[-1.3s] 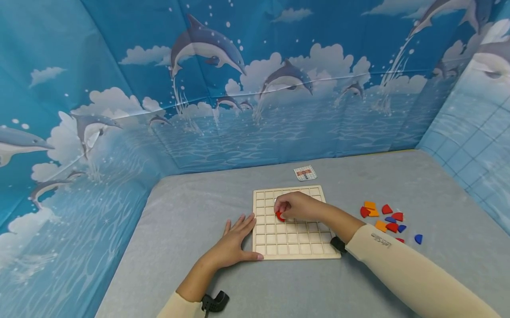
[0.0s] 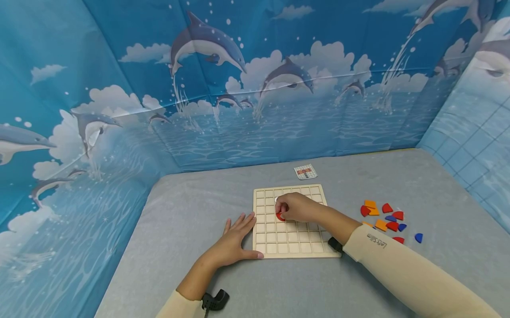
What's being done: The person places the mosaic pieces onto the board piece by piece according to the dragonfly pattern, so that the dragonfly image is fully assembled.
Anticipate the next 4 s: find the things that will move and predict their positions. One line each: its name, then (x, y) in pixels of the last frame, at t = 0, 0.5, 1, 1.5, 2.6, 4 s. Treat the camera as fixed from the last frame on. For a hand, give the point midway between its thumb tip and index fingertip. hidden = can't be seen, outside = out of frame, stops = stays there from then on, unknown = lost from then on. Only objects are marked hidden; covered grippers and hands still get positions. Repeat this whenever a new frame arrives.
right hand: (287, 215) (294, 201) (322, 183) (355, 187) (372, 210) (375, 208)

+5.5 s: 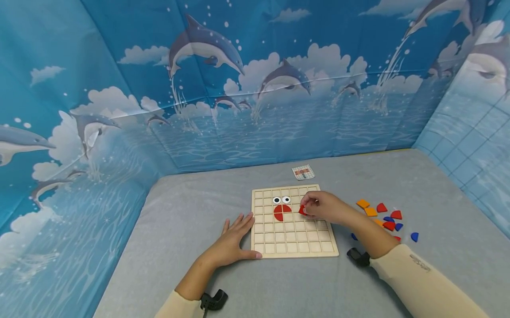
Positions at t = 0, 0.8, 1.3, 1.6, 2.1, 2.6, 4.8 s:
red quarter-circle tile: (303, 210) (288, 215) stops
right hand: (311, 209) (299, 214) (296, 215) (297, 215) (295, 212) (298, 207) (368, 206)

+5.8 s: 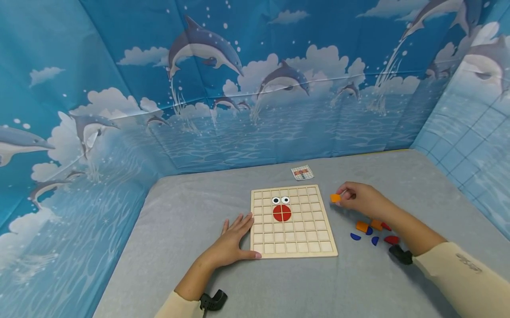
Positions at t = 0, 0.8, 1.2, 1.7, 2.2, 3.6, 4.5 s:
orange square tile: (335, 198) (302, 206) (298, 207) stops
right hand: (345, 200) (313, 205) (307, 207) (306, 208) (307, 205) (365, 201) (379, 212)

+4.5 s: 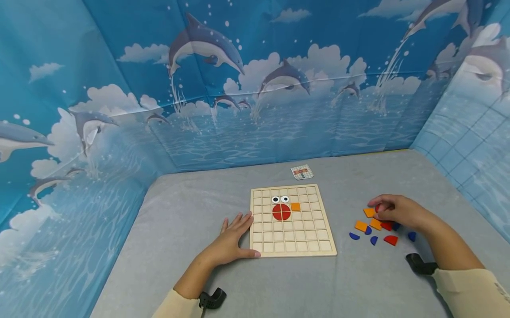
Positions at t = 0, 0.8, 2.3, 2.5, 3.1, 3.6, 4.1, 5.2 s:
orange square tile: (370, 212) (370, 212) (312, 207) (307, 210) (298, 216) stops
right hand: (378, 212) (379, 213) (324, 209) (317, 211) (308, 216) (307, 215) (307, 215) (349, 194)

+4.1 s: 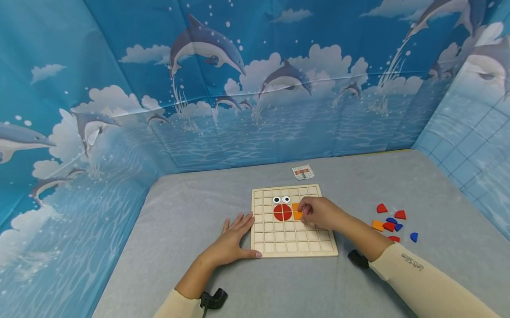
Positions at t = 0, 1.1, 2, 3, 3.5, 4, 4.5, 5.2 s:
red quarter-circle tile: (382, 208) (382, 208) (382, 208) (381, 208) (380, 207) (373, 200) (342, 202) (309, 204)
right hand: (308, 215) (351, 195) (380, 199) (388, 209) (387, 209) (376, 201) (348, 202) (318, 203)

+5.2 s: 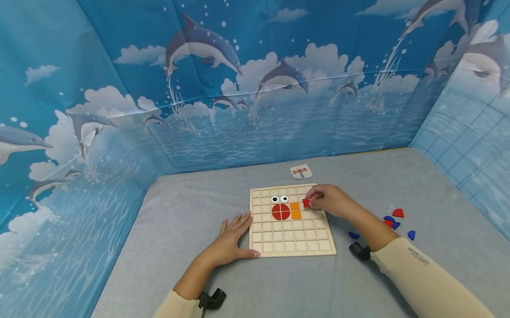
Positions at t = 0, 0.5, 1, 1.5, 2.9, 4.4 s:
right hand: (316, 202) (313, 203) (313, 207) (313, 207) (312, 206) (390, 196)

